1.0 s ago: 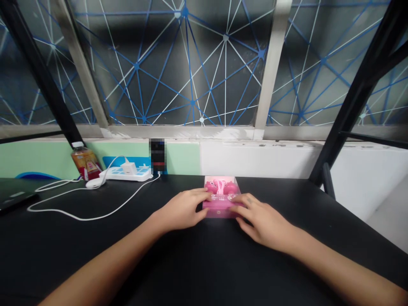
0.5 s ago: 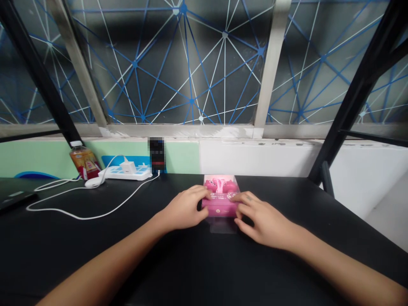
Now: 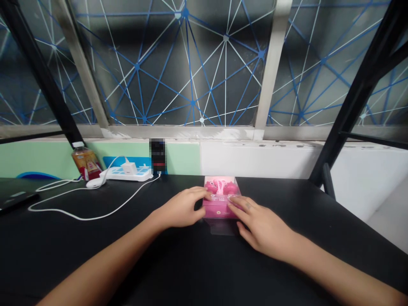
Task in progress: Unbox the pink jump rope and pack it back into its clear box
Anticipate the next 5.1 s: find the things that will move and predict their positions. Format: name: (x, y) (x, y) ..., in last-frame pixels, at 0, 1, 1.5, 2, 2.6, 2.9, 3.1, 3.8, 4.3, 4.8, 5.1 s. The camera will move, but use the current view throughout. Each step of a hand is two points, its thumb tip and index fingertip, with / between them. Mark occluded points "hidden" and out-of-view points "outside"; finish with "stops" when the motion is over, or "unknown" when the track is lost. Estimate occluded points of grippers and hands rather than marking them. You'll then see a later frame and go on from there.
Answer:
clear plastic box: (222, 193) (222, 191) (222, 188) (223, 185) (220, 184) stops
pink jump rope: (221, 189) (221, 200) (223, 206) (230, 232) (227, 234) (225, 233) (224, 232) (224, 233) (226, 229) (225, 225) (223, 224)
pink and white cardboard insert: (221, 205) (221, 218) (222, 229) (230, 264) (227, 268) (227, 268) (227, 268) (227, 268) (225, 266) (224, 258) (223, 257)
left hand: (204, 207)/(215, 201) (209, 207)/(213, 204) (209, 201)/(214, 200) (211, 191)/(214, 186) (214, 222)/(214, 212) (210, 220)/(208, 212) (211, 220)/(208, 213) (210, 222)/(210, 210) (216, 220)/(214, 209) (209, 195)/(212, 185) (204, 195)/(209, 188)
right hand: (241, 223)/(227, 206) (236, 227)/(227, 216) (247, 272)/(248, 283) outside (240, 223)/(237, 213) (238, 220)/(234, 213) (239, 220)/(235, 213) (237, 220)/(233, 212) (227, 266)/(212, 243) (229, 254)/(212, 240) (228, 253)/(212, 239)

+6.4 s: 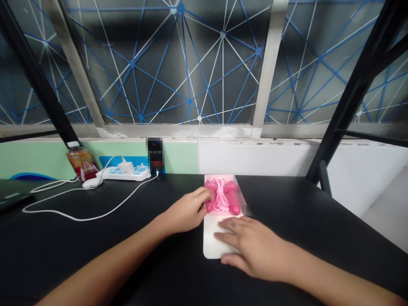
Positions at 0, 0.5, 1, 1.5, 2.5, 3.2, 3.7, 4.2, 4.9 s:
pink and white cardboard insert: (221, 218) (220, 215) (220, 206) stops
left hand: (206, 206)/(215, 206) (209, 211)/(211, 207) (204, 212)/(209, 201) (201, 213)/(206, 206) (204, 211)/(206, 207) (207, 211)/(205, 208) (205, 211)/(211, 204) (205, 210)/(209, 204) (206, 205)/(210, 202)
right hand: (224, 266)/(215, 240) (235, 221)/(227, 201) (238, 213)/(233, 203) (240, 216)/(233, 204) (234, 226)/(229, 217) (237, 212)/(228, 211) (239, 216)/(230, 218) (237, 217)/(232, 219) (234, 220)/(225, 211)

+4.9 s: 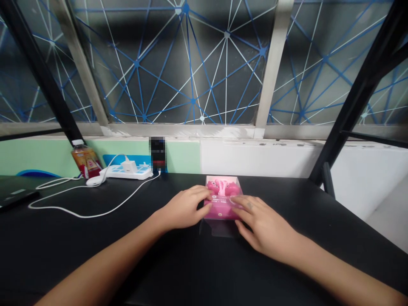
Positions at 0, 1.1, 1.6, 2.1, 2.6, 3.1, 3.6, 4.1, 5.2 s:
clear plastic box: (224, 193) (224, 191) (225, 187) (223, 184) stops
pink jump rope: (222, 190) (222, 198) (225, 201) (228, 232) (228, 237) (227, 233) (228, 232) (228, 226) (225, 220)
pink and white cardboard insert: (223, 206) (223, 216) (224, 226) (228, 265) (230, 269) (230, 269) (230, 269) (229, 264) (229, 250)
left hand: (211, 205)/(215, 202) (212, 204)/(213, 205) (213, 202)/(214, 201) (210, 189)/(213, 185) (218, 222)/(216, 211) (214, 219)/(209, 213) (219, 219)/(211, 211) (218, 213)/(214, 206) (206, 199)/(214, 195)
right hand: (239, 221)/(230, 211) (234, 232)/(229, 213) (237, 271)/(242, 278) outside (240, 225)/(237, 215) (240, 218)/(237, 214) (238, 219)/(237, 212) (233, 255)/(217, 235) (231, 241)/(217, 226)

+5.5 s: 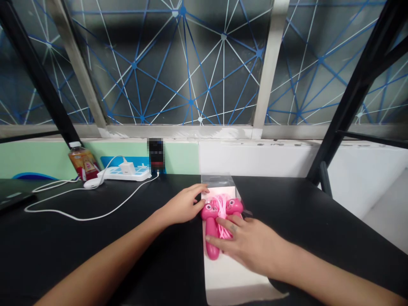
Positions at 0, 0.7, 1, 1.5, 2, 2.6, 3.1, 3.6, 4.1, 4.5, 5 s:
clear plastic box: (219, 184) (223, 188) (224, 188) (222, 189) (221, 192) (221, 193) stops
pink jump rope: (222, 221) (224, 209) (223, 210) (222, 197) (220, 196) (220, 190) stops
pink and white cardboard insert: (226, 256) (222, 236) (221, 238) (221, 217) (222, 214) (221, 206) stops
left hand: (204, 200)/(211, 195) (206, 206)/(217, 198) (205, 204)/(216, 199) (206, 205)/(216, 202) (212, 218)/(215, 202) (207, 210)/(209, 205) (207, 210)/(209, 205) (208, 211)/(210, 206) (208, 211)/(210, 206) stops
right hand: (227, 249)/(208, 236) (222, 267)/(213, 242) outside/(217, 273) (237, 272)/(222, 234) (239, 219)/(234, 197) (239, 211)/(237, 204) (241, 215)/(239, 205) (239, 215)/(236, 216) (236, 230)/(233, 217) (240, 213)/(233, 210) (239, 213)/(231, 211)

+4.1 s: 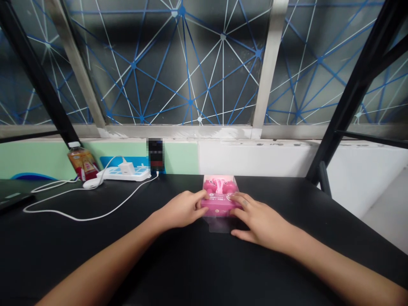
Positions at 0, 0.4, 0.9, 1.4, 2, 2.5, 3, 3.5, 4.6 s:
clear plastic box: (221, 192) (221, 192) (221, 194) (220, 193) (221, 192) (220, 190) (219, 186) (219, 183) (217, 182)
pink jump rope: (220, 188) (220, 188) (220, 188) (220, 188) (219, 188) (218, 198) (220, 198) (224, 226) (220, 229)
pink and white cardboard insert: (221, 204) (221, 204) (221, 204) (221, 204) (221, 205) (219, 217) (220, 222) (225, 260) (222, 264)
left hand: (207, 209)/(210, 204) (209, 213)/(208, 206) (210, 211)/(209, 205) (206, 209)/(210, 206) (203, 207)/(211, 204) (207, 205)/(211, 204) (207, 196)/(210, 195) (207, 189)/(210, 185) (208, 216)/(203, 211)
right hand: (235, 228)/(232, 215) (239, 211)/(232, 208) (238, 211)/(230, 209) (236, 216)/(229, 213) (238, 206)/(231, 204) (236, 236)/(224, 213) (238, 261)/(231, 268) outside (235, 216)/(231, 209)

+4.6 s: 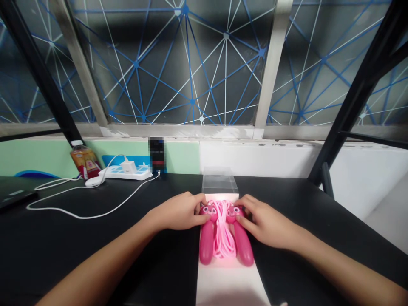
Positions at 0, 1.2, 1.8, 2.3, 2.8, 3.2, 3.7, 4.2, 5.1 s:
pink jump rope: (224, 229) (223, 230) (225, 222) (225, 218) (224, 222) (226, 207) (228, 207) (225, 195) (223, 192)
pink and white cardboard insert: (226, 265) (226, 265) (226, 258) (226, 251) (225, 256) (226, 233) (226, 233) (224, 215) (224, 210)
left hand: (211, 217)/(206, 211) (212, 219)/(207, 212) (216, 213)/(211, 205) (206, 192)/(210, 183) (203, 193)/(209, 189) (208, 202)/(217, 200) (209, 201)/(218, 195) (209, 203)/(216, 202) (211, 223)/(218, 201)
right hand: (238, 216)/(234, 210) (236, 217)/(231, 207) (232, 249)/(213, 241) (231, 250)/(215, 237) (230, 250)/(213, 240) (236, 224)/(217, 216) (227, 301)/(222, 273) (237, 257)/(220, 238) (242, 213)/(236, 194)

